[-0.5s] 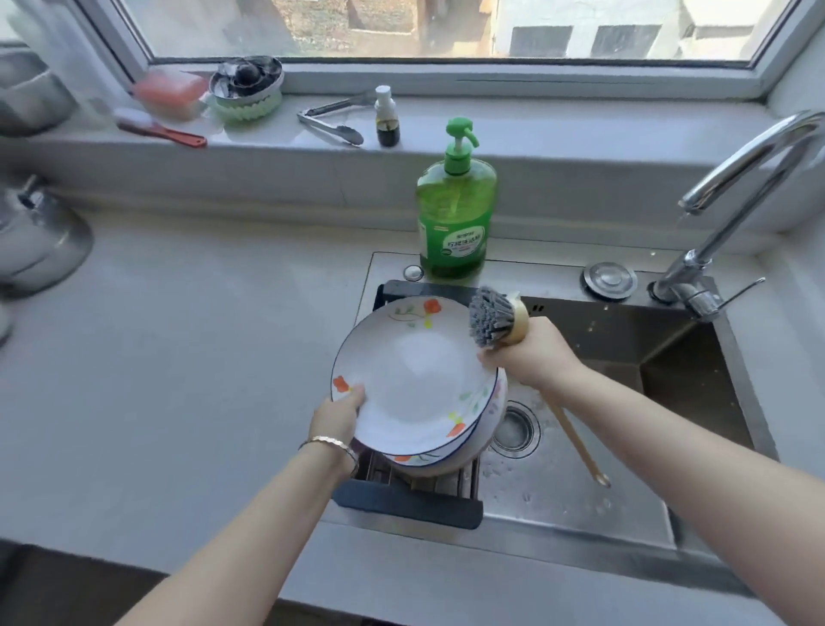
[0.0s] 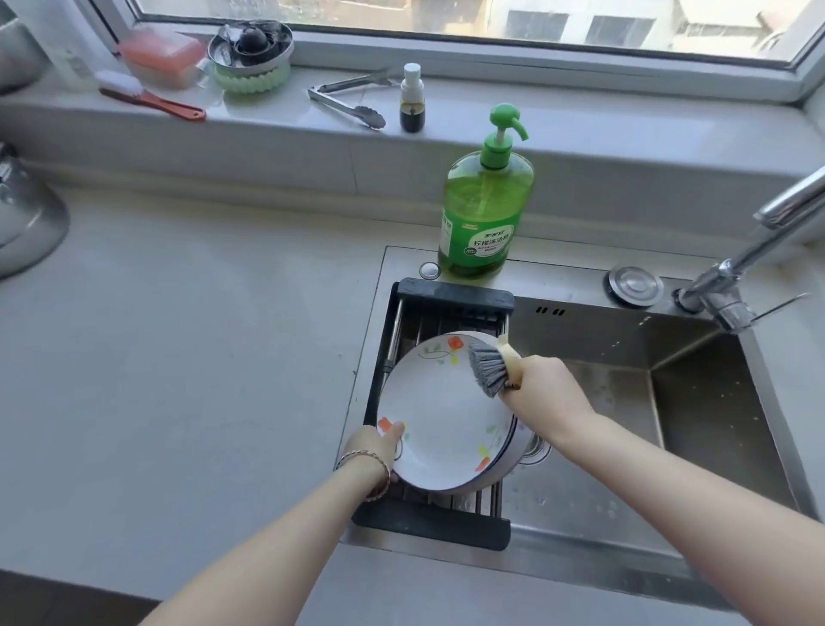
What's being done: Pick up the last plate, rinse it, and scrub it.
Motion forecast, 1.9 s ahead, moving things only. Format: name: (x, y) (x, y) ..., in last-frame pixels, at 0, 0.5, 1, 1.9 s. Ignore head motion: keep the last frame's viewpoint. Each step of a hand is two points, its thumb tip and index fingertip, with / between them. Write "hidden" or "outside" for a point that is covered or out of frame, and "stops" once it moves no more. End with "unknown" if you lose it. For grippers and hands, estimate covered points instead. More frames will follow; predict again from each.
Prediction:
white floral plate with blue rim: (445, 410) (444, 411) (455, 397) (455, 397)
wooden-handled dish brush: (522, 385) (521, 389) (676, 388) outside
left hand: (397, 418)/(386, 452) (390, 428)/(389, 422) (538, 333)/(539, 351) (678, 343)/(676, 356)
right hand: (511, 380)/(520, 397) (512, 381)/(511, 380) (607, 384)/(628, 383) outside

